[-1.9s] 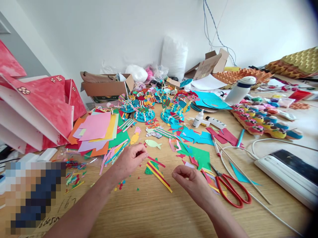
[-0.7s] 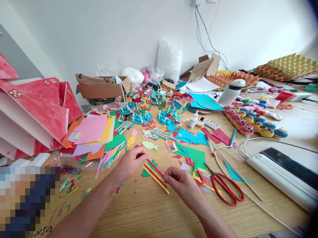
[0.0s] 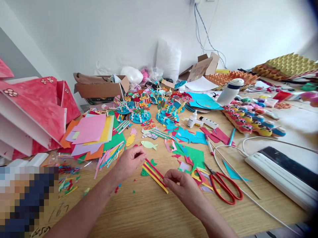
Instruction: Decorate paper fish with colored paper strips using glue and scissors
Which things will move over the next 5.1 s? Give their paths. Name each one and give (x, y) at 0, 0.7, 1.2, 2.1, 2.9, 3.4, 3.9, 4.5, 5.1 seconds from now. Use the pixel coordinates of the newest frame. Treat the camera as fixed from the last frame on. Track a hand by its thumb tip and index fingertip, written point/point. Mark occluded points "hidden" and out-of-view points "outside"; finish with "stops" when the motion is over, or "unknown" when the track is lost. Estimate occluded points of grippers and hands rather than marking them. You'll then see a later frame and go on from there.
left hand: (147, 155)/(143, 161) (152, 161)/(148, 165) (148, 160)/(146, 163) (146, 160)/(145, 163) (147, 160)/(145, 163) (146, 160)/(145, 163) (145, 160)/(144, 163) (144, 160)/(145, 162) (143, 164)/(151, 163)
right hand: (165, 180)/(167, 187) (161, 173)/(163, 179) (161, 173)/(159, 176) (162, 173)/(157, 176) (161, 173)/(157, 176) (161, 173)/(157, 176) (161, 172)/(158, 176) (163, 172)/(159, 175) (163, 170)/(160, 175)

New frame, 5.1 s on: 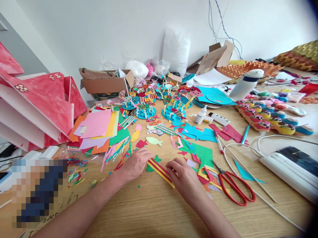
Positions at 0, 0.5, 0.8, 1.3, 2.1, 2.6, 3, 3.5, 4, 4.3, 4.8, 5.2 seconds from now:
red paper strip: (160, 167) (155, 163) (156, 164) (158, 165) (159, 160) (158, 160) (158, 160) (158, 161) (158, 161) (158, 160) (158, 162) (160, 162)
left hand: (148, 160)/(155, 159) (150, 161)/(154, 161) (150, 161)/(155, 161) (150, 163)/(154, 161) (154, 167)/(159, 166) (154, 168)/(157, 164) (154, 168)/(158, 165) (153, 168)/(158, 165) (151, 167)/(158, 162) (150, 165)/(158, 162) (148, 161)/(155, 158) (150, 165)/(156, 161)
right hand: (168, 167)/(165, 171) (157, 163)/(154, 168) (156, 162)/(153, 165) (163, 166)/(158, 169) (165, 163)/(160, 164) (161, 161)/(157, 165) (162, 162)/(158, 165) (162, 162)/(158, 166) (161, 162)/(158, 166) (162, 162)/(158, 165) (162, 163)/(157, 164) (165, 165)/(156, 166)

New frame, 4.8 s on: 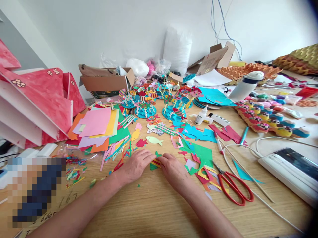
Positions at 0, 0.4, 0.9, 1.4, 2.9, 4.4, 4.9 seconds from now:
left hand: (148, 160)/(156, 157) (151, 164)/(156, 160) (149, 165)/(156, 162) (148, 164)/(155, 161) (142, 165)/(150, 163) (113, 149)/(116, 150) (117, 150)/(120, 149)
right hand: (162, 162)/(158, 164) (165, 165)/(157, 166) (174, 170)/(165, 169) (165, 169)/(157, 166) (169, 178)/(162, 170) (143, 187)/(137, 193) (143, 187)/(140, 194)

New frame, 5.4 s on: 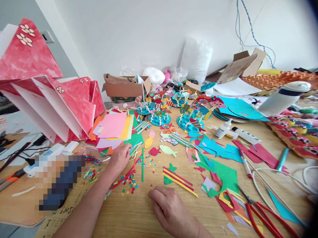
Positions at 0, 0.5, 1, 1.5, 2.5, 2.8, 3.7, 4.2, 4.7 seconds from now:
left hand: (127, 152)/(131, 150) (127, 152)/(131, 154) (130, 151)/(131, 152) (128, 150)/(132, 150) (131, 149)/(133, 150) (137, 156)/(147, 153) (163, 177)/(168, 178) (162, 175)/(169, 177) (129, 152)/(131, 155)
right hand: (157, 200)/(153, 206) (154, 208)/(153, 214) (153, 212)/(151, 216) (153, 210)/(152, 217) (153, 211)/(151, 215) (153, 210)/(151, 215) (185, 186)/(177, 186) (190, 186)/(184, 191) (184, 203)/(183, 214)

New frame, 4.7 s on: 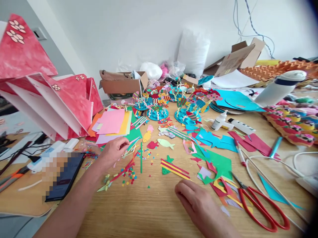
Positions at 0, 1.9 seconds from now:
left hand: (128, 146)/(129, 148) (126, 146)/(124, 152)
right hand: (180, 189)/(179, 199) (183, 204)/(180, 211)

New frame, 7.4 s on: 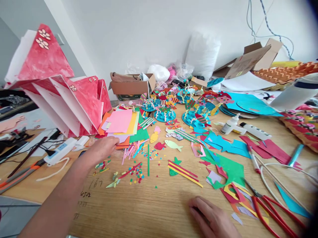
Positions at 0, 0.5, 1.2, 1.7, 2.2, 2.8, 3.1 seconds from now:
red paper strip: hidden (135, 152) (179, 181) (179, 174) stops
left hand: (117, 146)/(118, 150) (127, 149)/(128, 153) (170, 175)/(170, 179) (169, 167)/(168, 171) (169, 165)/(167, 170) (167, 165)/(166, 170) (166, 165)/(166, 170)
right hand: (192, 209)/(188, 213) (191, 194)/(186, 194) (192, 186)/(190, 196) (193, 180)/(190, 185) (192, 182)/(182, 178) (192, 182)/(183, 179) (192, 183)/(183, 181)

